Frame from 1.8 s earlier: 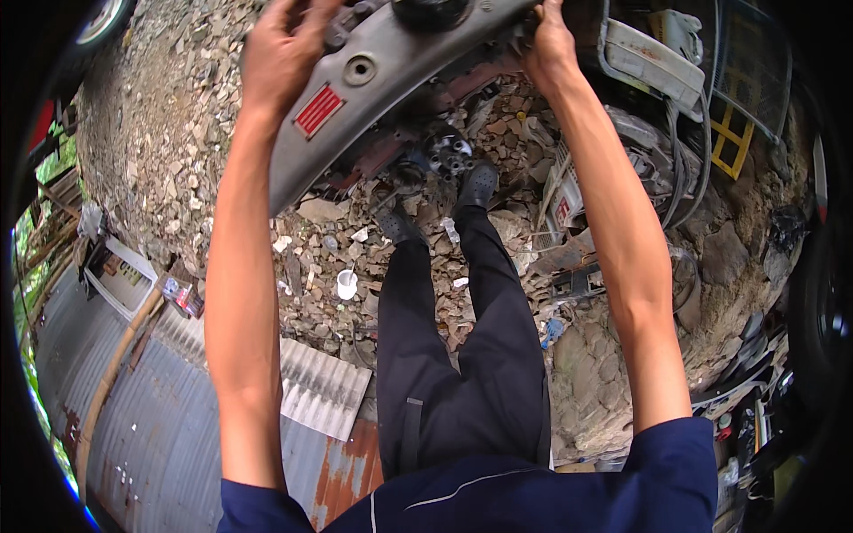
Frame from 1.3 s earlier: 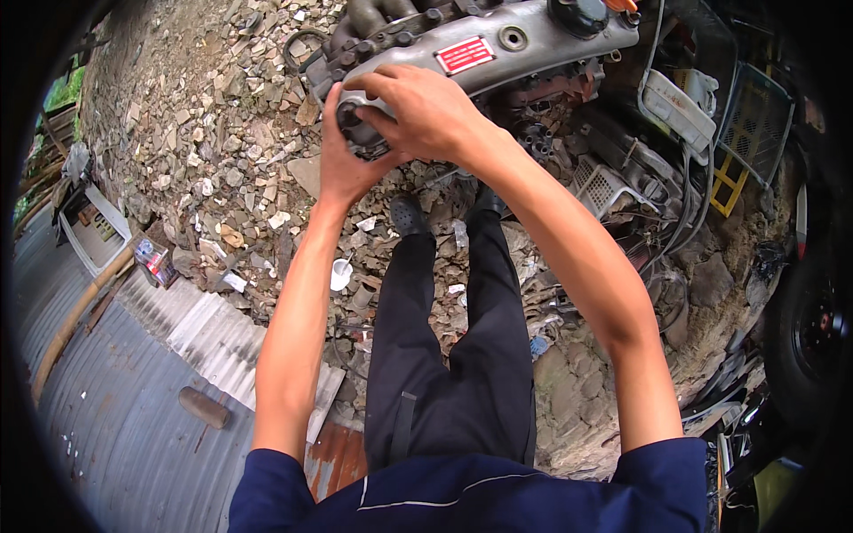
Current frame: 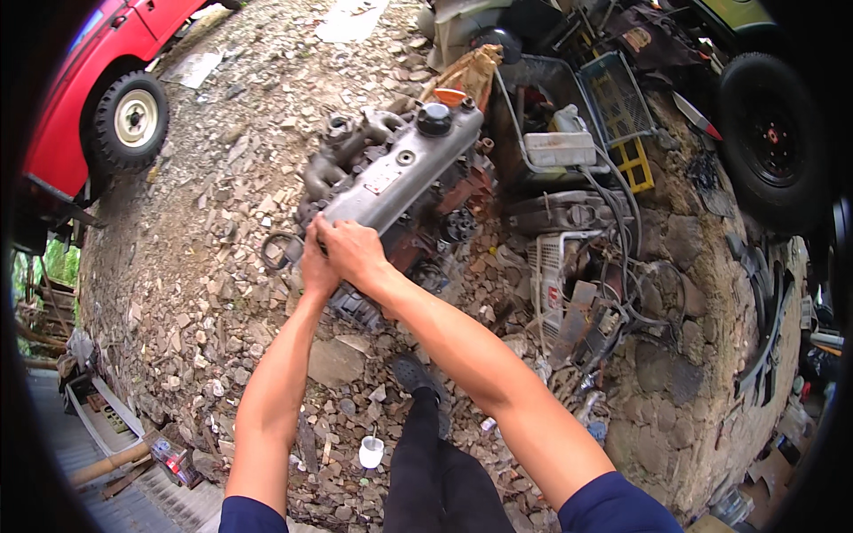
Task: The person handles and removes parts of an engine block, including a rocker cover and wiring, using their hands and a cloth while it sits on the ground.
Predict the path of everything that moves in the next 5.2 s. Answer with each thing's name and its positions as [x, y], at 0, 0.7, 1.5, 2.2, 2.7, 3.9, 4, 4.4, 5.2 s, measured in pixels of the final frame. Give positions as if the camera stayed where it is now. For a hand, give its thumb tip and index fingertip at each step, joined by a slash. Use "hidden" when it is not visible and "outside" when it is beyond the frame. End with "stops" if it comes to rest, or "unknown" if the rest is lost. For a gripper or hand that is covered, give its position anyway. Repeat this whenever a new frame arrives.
left hand: [344, 242]/[320, 215] [340, 240]/[321, 215] [351, 240]/[330, 211] [347, 235]/[333, 210] [330, 201]/[326, 185] [356, 231]/[339, 193] [352, 226]/[341, 190] [325, 201]/[342, 181] [327, 202]/[339, 179]
right hand: [326, 240]/[326, 224] [329, 242]/[331, 224] [329, 238]/[342, 224] [327, 238]/[334, 224] [323, 212]/[336, 204] [340, 201]/[348, 186] [338, 198]/[348, 185] [332, 203]/[338, 190] [342, 192]/[352, 180]

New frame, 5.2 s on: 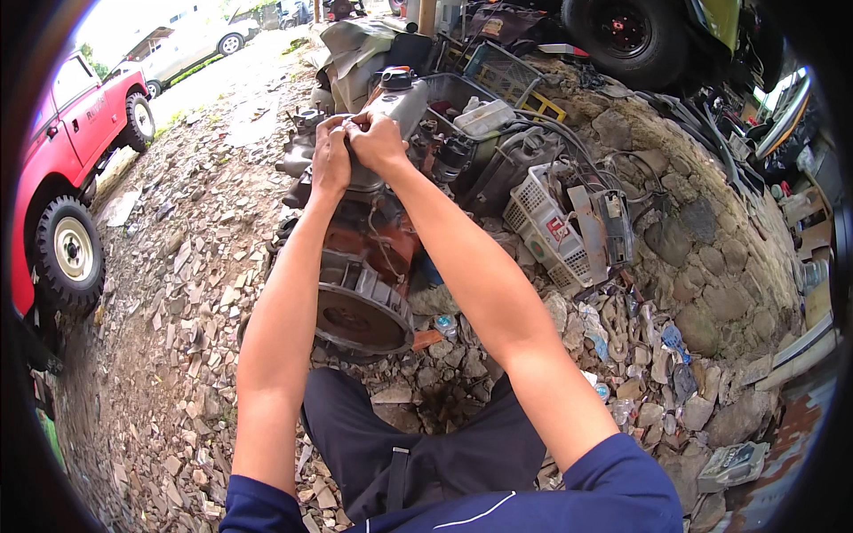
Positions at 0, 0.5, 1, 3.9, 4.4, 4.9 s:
left hand: [338, 126]/[340, 119] [335, 127]/[342, 121] [363, 118]/[346, 126] [374, 173]/[332, 118] [382, 162]/[341, 122] [386, 149]/[343, 127]
right hand: [347, 127]/[351, 124] [345, 124]/[350, 125] [368, 126]/[361, 119] [374, 23]/[361, 32] [359, 34]/[349, 40] [371, 10]/[354, 22]

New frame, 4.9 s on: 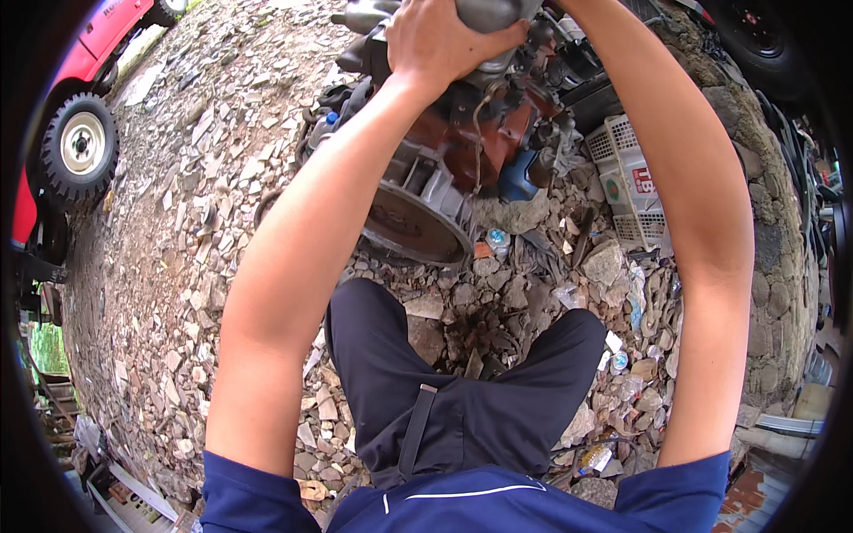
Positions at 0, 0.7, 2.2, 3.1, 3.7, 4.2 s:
left hand: [522, 22]/outside [500, 28]/outside outside outside outside outside

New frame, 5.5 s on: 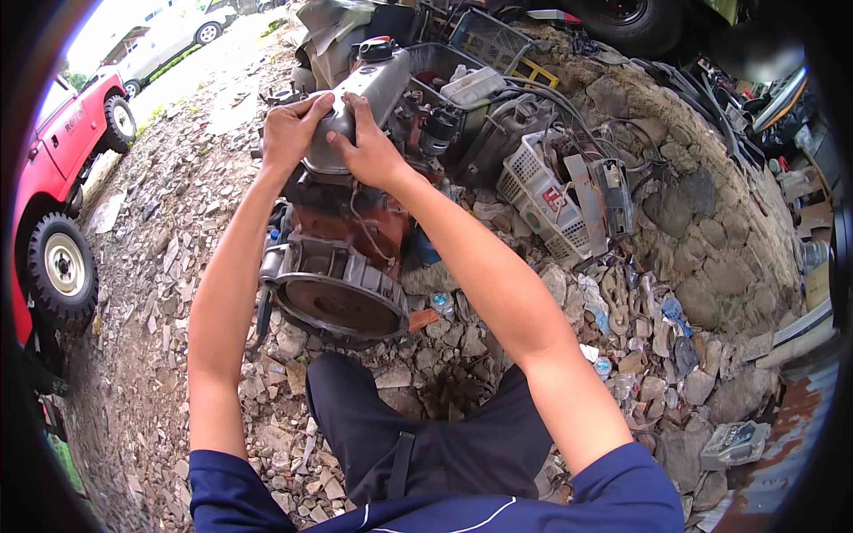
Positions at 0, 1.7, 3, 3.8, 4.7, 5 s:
left hand: [332, 98]/[324, 100] [322, 109]/[316, 99] [354, 149]/[307, 108] [362, 150]/[309, 109] [368, 150]/[309, 106] [360, 139]/[307, 104]
right hand: [328, 138]/[350, 95] [326, 97]/[335, 94] [327, 101]/[344, 99] [325, 97]/[344, 94] [328, 97]/[339, 96] [334, 96]/[345, 93]

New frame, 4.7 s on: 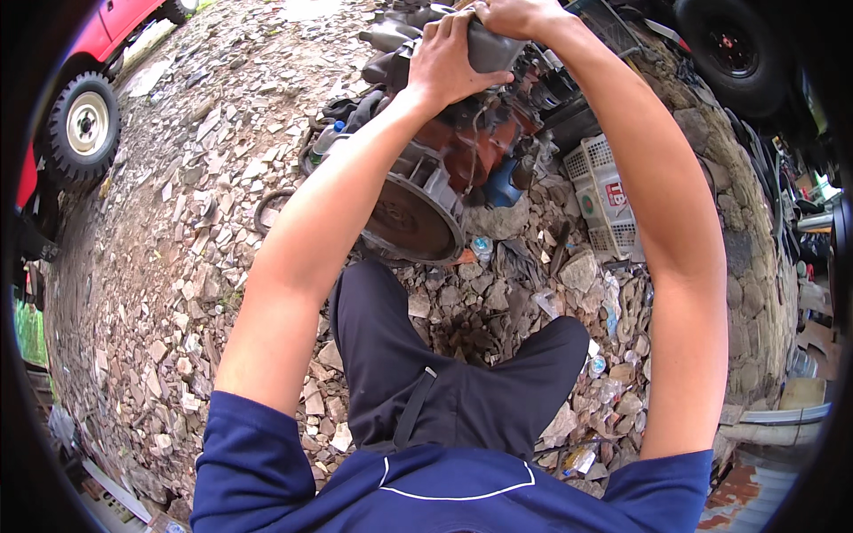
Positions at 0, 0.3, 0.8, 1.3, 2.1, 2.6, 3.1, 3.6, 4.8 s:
gray cloth rag: [517, 259] [517, 259] [517, 259] [517, 259] [501, 256] [634, 141] [551, 36] [532, 74] [601, 207]
left hand: [510, 76]/[466, 10] [508, 62]/[469, 7] [506, 68]/[466, 11] [504, 67]/[460, 8] [491, 39]/[430, 5] [483, 31]/[465, 10] [492, 9]/[468, 19] [453, 8]/[448, 16] [589, 240]/[576, 235]
right hand: [485, 10]/[490, 15] [487, 13]/[493, 15] [479, 11]/[485, 10] [484, 16]/[480, 10] [496, 270]/[506, 257] [662, 171]/[644, 152] [501, 43]/[514, 30] [466, 93]/[495, 49] [600, 228]/[584, 213]

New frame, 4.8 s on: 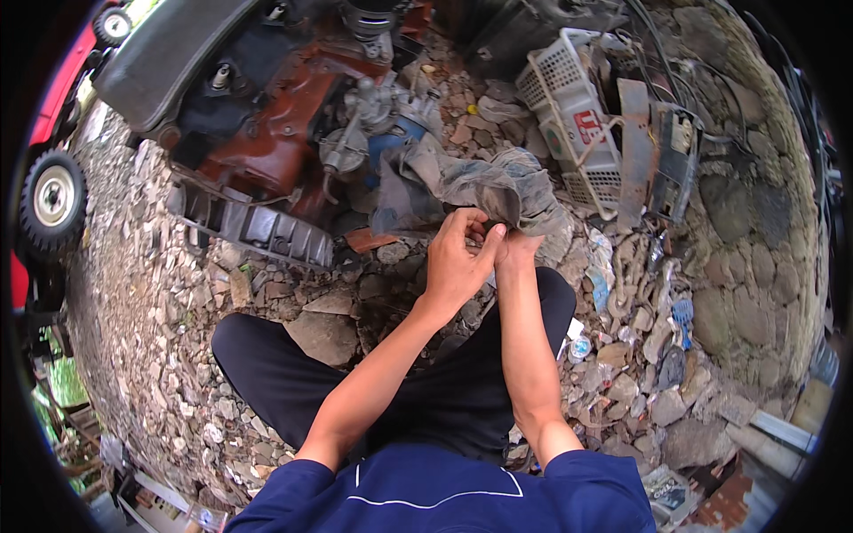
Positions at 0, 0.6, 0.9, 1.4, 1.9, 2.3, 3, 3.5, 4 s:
gray cloth rag: [490, 188] [494, 204] [465, 214] [477, 217] [460, 247] [456, 257] [462, 254] [468, 247] [469, 247]
left hand: [503, 227]/[483, 219] [466, 209]/[474, 203] [431, 198]/[432, 185] [433, 192]/[438, 183] [459, 209]/[454, 207] [454, 204]/[449, 203] [466, 212]/[469, 216] [461, 222]/[467, 218] [441, 258]/[429, 268]
right hand: [542, 193]/[513, 173] [511, 202]/[504, 193] [465, 215]/[471, 207] [486, 211]/[480, 198] [463, 257]/[455, 213] [444, 228]/[454, 198] [482, 199]/[476, 202] [494, 192]/[481, 196] [503, 191]/[477, 208]

